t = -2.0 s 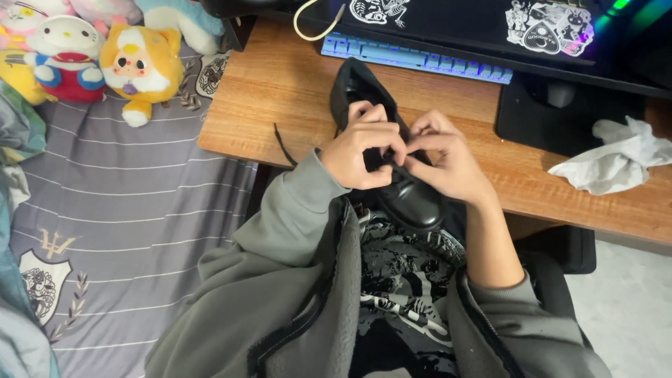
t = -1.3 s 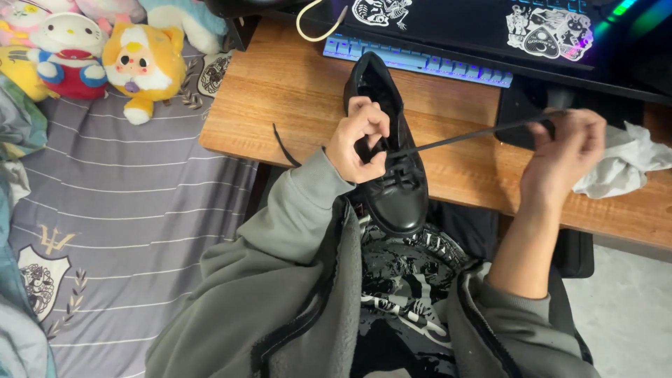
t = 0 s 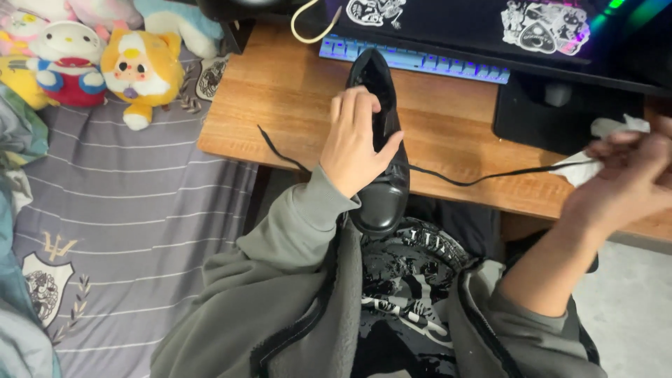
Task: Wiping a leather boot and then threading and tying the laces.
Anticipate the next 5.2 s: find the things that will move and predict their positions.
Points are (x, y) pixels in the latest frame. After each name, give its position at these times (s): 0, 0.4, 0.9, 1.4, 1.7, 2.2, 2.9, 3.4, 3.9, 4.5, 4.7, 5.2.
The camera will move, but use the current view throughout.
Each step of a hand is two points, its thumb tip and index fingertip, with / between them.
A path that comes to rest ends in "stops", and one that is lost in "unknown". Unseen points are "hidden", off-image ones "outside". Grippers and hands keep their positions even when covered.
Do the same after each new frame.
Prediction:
black shoelace: (415, 169) (417, 179) (413, 170) (403, 161) (402, 158) (399, 156) (392, 161) (378, 135) (377, 136) (371, 129) (372, 130) (356, 147)
left hand: (401, 132)/(376, 120) (391, 139)/(373, 148) (388, 140)/(374, 141) (389, 132)/(376, 135) (388, 134)/(377, 133) (385, 136)/(378, 133) (383, 132)/(377, 133) (302, 81)/(311, 90) (349, 111)/(341, 104) (308, 66)/(299, 70) (312, 72)/(309, 70) (421, 205)/(434, 191)
right hand: (653, 140)/(646, 135) (521, 133)/(526, 123) (414, 130)/(422, 123) (404, 132)/(411, 124) (400, 131)/(407, 125) (394, 134)/(402, 129) (403, 139)/(380, 112) (416, 138)/(390, 120) (417, 136)/(396, 125) (412, 140)/(395, 127) (406, 139)/(392, 123) (415, 177)/(415, 178)

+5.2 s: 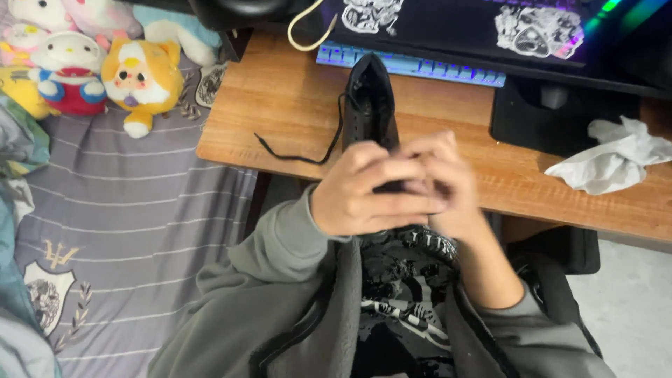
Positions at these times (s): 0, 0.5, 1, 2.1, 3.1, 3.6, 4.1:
black shoelace: (352, 152) (392, 149) (378, 155) (379, 146) (347, 162) (344, 166) (349, 158)
left hand: (417, 209)/(429, 195) (354, 102)/(348, 80) (333, 99)/(345, 89) (316, 136)/(320, 135) (320, 141)/(323, 135) (310, 123)/(322, 113) (330, 136)/(333, 134)
right hand: (411, 181)/(412, 182) (520, 90)/(532, 83) (426, 137)/(417, 130) (453, 137)/(454, 152) (357, 149)/(375, 122) (355, 151)/(369, 153) (358, 133)/(367, 133)

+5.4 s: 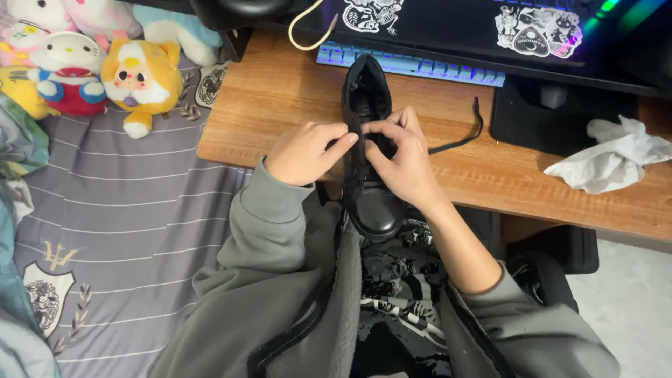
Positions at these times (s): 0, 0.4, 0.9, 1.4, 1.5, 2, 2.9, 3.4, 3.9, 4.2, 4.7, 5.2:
black shoelace: (360, 152) (367, 155) (392, 142) (400, 136) (400, 135) (407, 146) (413, 170) (410, 163) (405, 159) (406, 160) (395, 157) (379, 140)
left hand: (354, 132)/(332, 152) (363, 117)/(361, 96) (351, 108)/(353, 121) (360, 125)/(348, 126) (365, 134)/(351, 125) (395, 116)/(376, 110) (395, 129)/(386, 132) (399, 127)/(390, 131) (390, 131)/(393, 128) (390, 132)/(394, 127) (372, 100)/(374, 107) (255, 65)/(253, 65)
right hand: (369, 144)/(364, 131) (370, 140)/(369, 134) (478, 101)/(476, 107) (643, 119)/(631, 121) (650, 119)/(624, 116) outside/(670, 137) (415, 129)/(421, 113) (403, 128)/(410, 118) (399, 128)/(410, 125) (398, 130)/(405, 124) (415, 130)/(395, 116) (408, 135)/(391, 121)

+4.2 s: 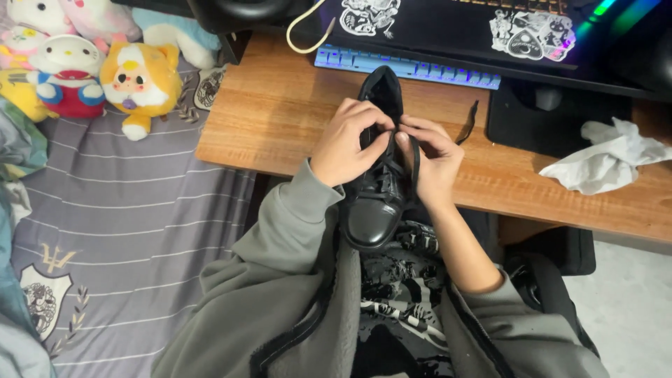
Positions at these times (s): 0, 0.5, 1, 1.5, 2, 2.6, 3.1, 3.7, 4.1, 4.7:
black leather shoe: (376, 160) (377, 159) (375, 161) (373, 160) (373, 158) (375, 157) (378, 159) (419, 154) (427, 157) (424, 156)
black shoelace: (404, 164) (393, 161) (377, 144) (375, 143) (385, 167) (405, 169) (415, 165) (465, 146) (456, 162) (432, 160)
left hand: (388, 135)/(392, 131) (370, 104)/(372, 111) (254, 70)/(252, 70) (243, 76)/(243, 76) (333, 104)/(344, 121) (371, 147)/(374, 129) (372, 133)/(370, 128) (416, 131)/(410, 133) (423, 149)/(414, 152) (410, 152)/(411, 150)
right hand: (395, 134)/(403, 128) (412, 134)/(392, 120) (406, 138)/(389, 125) (391, 144)/(393, 136) (460, 134)/(484, 120) (584, 123)/(600, 124) (588, 166)/(597, 130) (634, 198)/(617, 186) (526, 162)/(519, 160) (418, 160)/(425, 161)

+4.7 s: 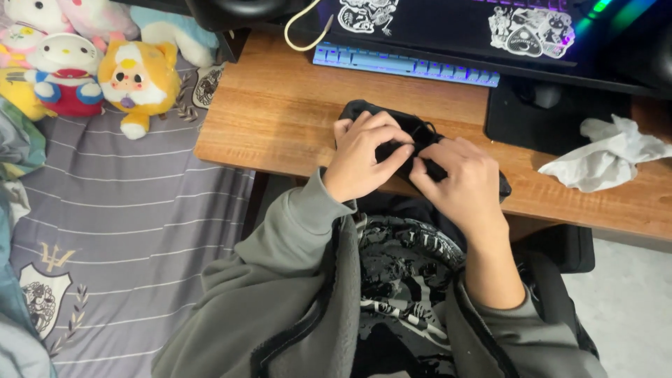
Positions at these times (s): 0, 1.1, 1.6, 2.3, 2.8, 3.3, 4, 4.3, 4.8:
black leather shoe: (422, 155) (422, 160) (411, 157) (396, 174) (396, 177) (392, 170) stops
black shoelace: (430, 160) (425, 158) (415, 157) (395, 179) (400, 159) (399, 155) (390, 162) (390, 160) (396, 152)
left hand: (408, 151)/(410, 149) (406, 150)/(418, 144) (402, 148)/(410, 152) (376, 155)/(384, 136) (368, 133)/(370, 135) (361, 146)/(362, 133) (364, 137)/(362, 139) (368, 137)/(369, 136) (375, 131)/(380, 109)
right hand: (417, 160)/(423, 161) (410, 160)/(432, 143) (424, 145)/(410, 130) (393, 145)/(391, 143) (595, 118)/(589, 122) (560, 116)/(571, 100) (425, 141)/(418, 115) (413, 142)/(406, 133) (414, 150)/(413, 156)

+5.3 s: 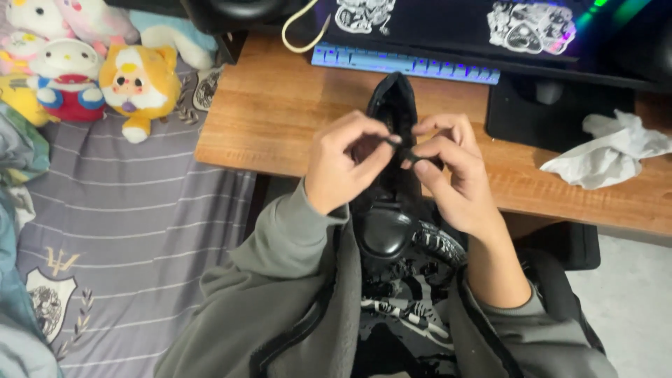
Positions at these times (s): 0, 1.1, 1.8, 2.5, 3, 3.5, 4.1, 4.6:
left hand: (394, 140)/(392, 136) (399, 151)/(401, 144) (392, 138)/(377, 134) (380, 145)/(371, 141) (357, 130)/(354, 137) (385, 133)/(401, 132) (408, 160)/(404, 166) (400, 161)/(384, 179)
right hand: (418, 160)/(404, 162) (408, 160)/(401, 154) (410, 159)/(405, 161) (421, 148)/(412, 158) (454, 138)/(446, 149) (470, 142)/(451, 145) (419, 147)/(431, 144) (408, 150)/(406, 141)

